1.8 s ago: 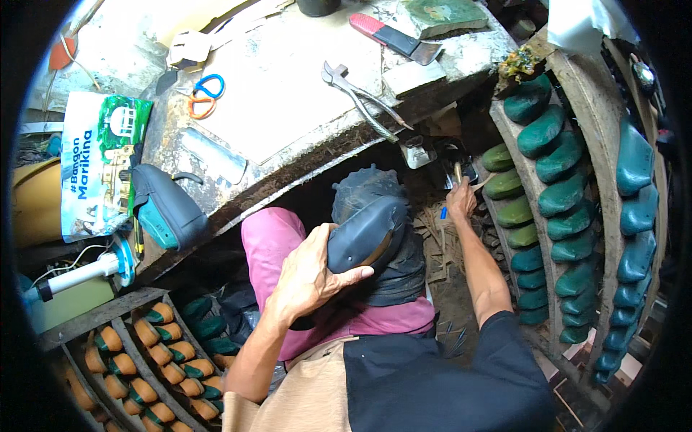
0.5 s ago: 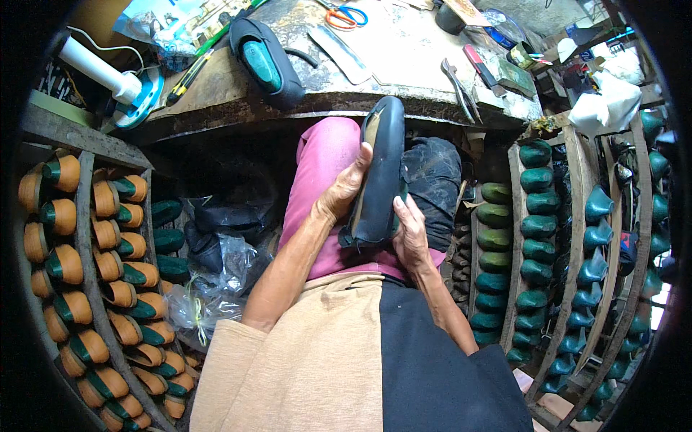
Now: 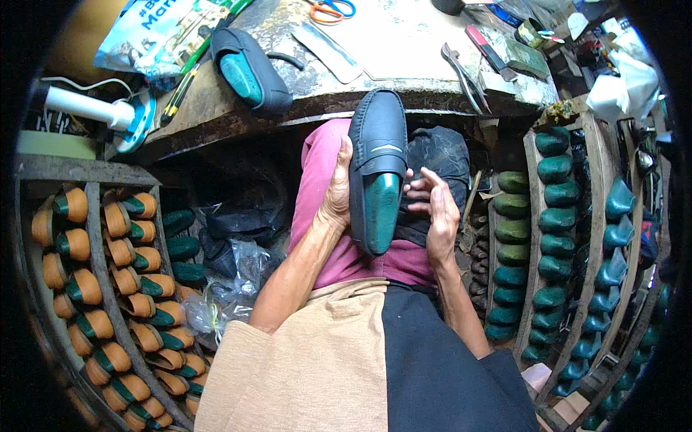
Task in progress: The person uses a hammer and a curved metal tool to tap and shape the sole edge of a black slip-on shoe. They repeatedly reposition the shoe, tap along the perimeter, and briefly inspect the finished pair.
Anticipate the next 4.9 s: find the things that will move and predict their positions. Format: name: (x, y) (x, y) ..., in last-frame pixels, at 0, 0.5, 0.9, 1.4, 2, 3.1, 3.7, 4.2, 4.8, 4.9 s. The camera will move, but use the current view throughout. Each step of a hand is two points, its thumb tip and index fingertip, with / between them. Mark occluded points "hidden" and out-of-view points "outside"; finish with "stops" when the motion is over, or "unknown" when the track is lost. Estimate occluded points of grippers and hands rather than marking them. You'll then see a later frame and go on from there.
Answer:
black loafer on a green last: (378, 171) (387, 189) (399, 193) (404, 195) (400, 196) (389, 197) (400, 204) (387, 201) stops
black loafer on a green last: (250, 71) (250, 71) (250, 71) (250, 71) (250, 71) (247, 72) (276, 134) (298, 158) (314, 219) (313, 218)
left hand: (340, 139)/(395, 151) (365, 150)/(391, 158) (382, 157)/(409, 168) (402, 181)/(412, 185) (396, 182)/(408, 185) (239, 70)/(235, 82) (273, 150)/(264, 134) (315, 180)/(279, 139) (310, 268)/(279, 206) (308, 267)/(276, 208)
right hand: (436, 186)/(418, 171) (410, 162)/(395, 155) (435, 162)/(405, 153) (439, 168)/(411, 162) (435, 163)/(405, 158) (416, 164)/(388, 164) (433, 173)/(404, 170) (410, 173)/(387, 177) (411, 174)/(386, 185) (412, 177)/(387, 183)

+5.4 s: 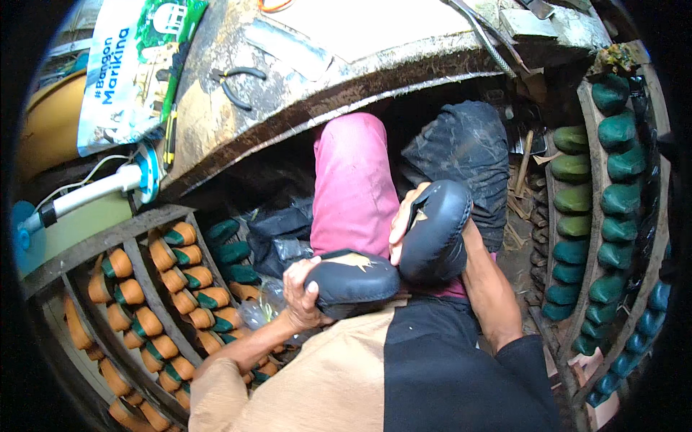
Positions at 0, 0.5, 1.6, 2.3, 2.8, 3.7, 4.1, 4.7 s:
black loafer on a green last: (435, 234) (428, 222) (400, 191) (453, 215) (471, 207) stops
black loafer on a green last: (351, 283) (344, 273) (338, 219) (329, 227) (332, 222) (338, 220) stops
left hand: (343, 300)/(314, 282) (343, 288)/(309, 271) (349, 272)/(310, 208) (321, 278)/(314, 201) (297, 268)/(324, 195) (297, 265)/(333, 194) (297, 265)/(330, 193) (300, 270)/(331, 194)
right hand: (469, 203)/(405, 215) (453, 184)/(397, 202) (405, 159)/(393, 158) (430, 214)/(429, 162) (449, 199)/(435, 172) (447, 207)/(437, 183) (445, 204)/(441, 176) (445, 201)/(443, 173)

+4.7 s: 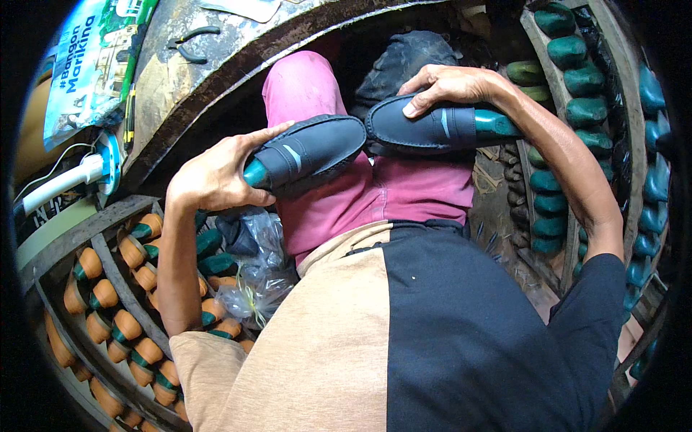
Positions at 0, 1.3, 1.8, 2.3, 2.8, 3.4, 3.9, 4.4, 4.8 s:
black loafer on a green last: (438, 125) (430, 126) (441, 135) (429, 169) (374, 89) (388, 143) (349, 137) (322, 145) (318, 144)
black loafer on a green last: (305, 154) (173, 70) (162, 72) stops
left hand: (267, 209)/(291, 129) (166, 60)/(165, 66) (304, 85)/(290, 51) (414, 140)/(390, 92) (389, 112)/(339, 43) (417, 202)/(407, 133) (361, 182)/(335, 135) (305, 198)/(283, 163) (299, 195)/(273, 159)
right hand: (407, 116)/(401, 102) (405, 107)/(407, 111) (425, 70)/(390, 112) (416, 126)/(383, 154) (421, 91)/(387, 89) (417, 113)/(389, 104) (395, 111)/(373, 106) outside outside

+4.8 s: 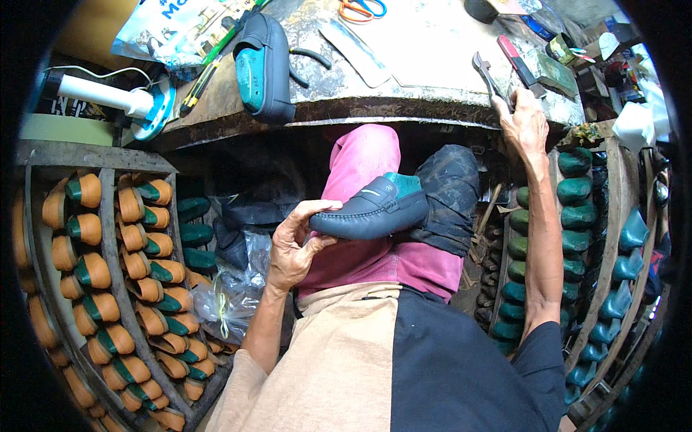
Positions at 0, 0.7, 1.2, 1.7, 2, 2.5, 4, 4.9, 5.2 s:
black loafer on a green last: (372, 210) (381, 188) (432, 170) (393, 176) (383, 187) (398, 189) (395, 197) (381, 210) (388, 202)
metal lasting pliers with hammer head: (493, 86) (491, 144) (439, 238) (455, 240) (432, 248) (415, 244) (402, 234) (398, 233) (409, 230)
left hand: (338, 242)/(332, 205) (367, 179)/(365, 149) (456, 161)/(453, 115) (395, 173)/(378, 123) (371, 175)/(343, 140) (364, 175)/(367, 154) (362, 174)/(368, 183) (341, 196)/(346, 186) (351, 195)/(363, 194)
right hand: (497, 101)/(514, 97) (495, 174)/(485, 184) (431, 265)/(441, 266) (444, 263)/(460, 256) (419, 271)/(428, 275) (410, 273)/(404, 268) (388, 256)/(404, 267) (395, 257)/(414, 276) (418, 250)/(430, 274)

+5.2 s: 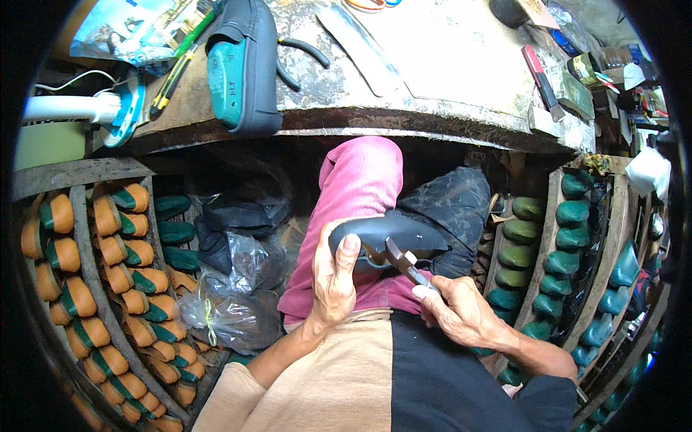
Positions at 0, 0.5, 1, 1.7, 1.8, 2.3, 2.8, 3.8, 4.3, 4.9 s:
black loafer on a green last: (389, 240) (389, 231) (393, 240) (390, 237) (390, 232) (393, 234) (391, 228) (383, 224) (389, 230) (391, 231)
metal lasting pliers with hammer head: (410, 269) (414, 283) (397, 278) (458, 134) (487, 75) (442, 60) (428, 160) (419, 209) (431, 253) (445, 253)
left hand: (349, 234)/(361, 224) (358, 234)/(359, 224) (387, 232)/(367, 222) (377, 223)/(348, 210) (375, 217)/(347, 206) (379, 214)/(352, 203) (385, 217)/(351, 206) (392, 225)/(358, 210) (393, 224)/(357, 213) (389, 224)/(362, 209)
right hand: (416, 288)/(426, 308) (405, 290)/(425, 292) (399, 299)/(417, 304) (461, 151)/(478, 133) (478, 100)/(485, 87) (449, 72)/(453, 64) (411, 184)/(408, 186) (396, 228)/(398, 221) (419, 281)/(433, 246) (428, 279)/(446, 248)

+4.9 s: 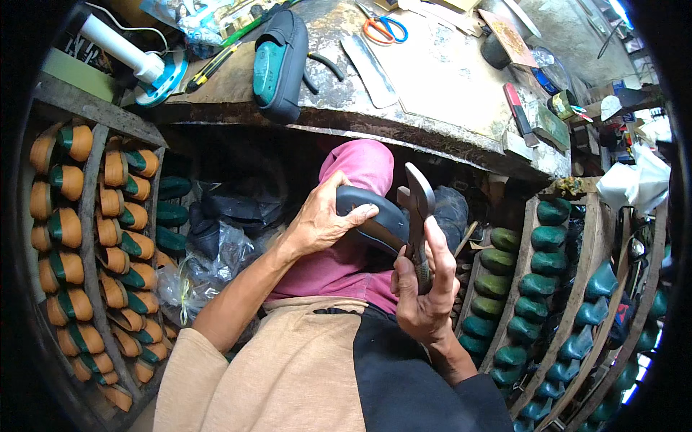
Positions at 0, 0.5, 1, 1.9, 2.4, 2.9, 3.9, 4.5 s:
black loafer on a green last: (374, 219) (363, 211) (382, 229) (375, 239) (377, 240) (380, 240) (388, 230) (375, 222)
metal lasting pliers with hammer head: (418, 225) (390, 225) (426, 237) (400, 273) (434, 268) (425, 262) (395, 244) (409, 248)
left hand: (373, 212)/(352, 198) (371, 220)/(355, 197) (375, 246)/(369, 216) (361, 277)/(354, 240) (376, 280)/(369, 243) (387, 277)/(379, 240) (387, 267)/(379, 227) (368, 250)/(359, 213)
right hand: (404, 253)/(419, 214) (391, 254)/(404, 216) (414, 274)/(439, 226) (406, 307)/(409, 258) (426, 308)/(429, 260) (439, 310)/(429, 261) (425, 296)/(412, 239) (419, 282)/(421, 232)

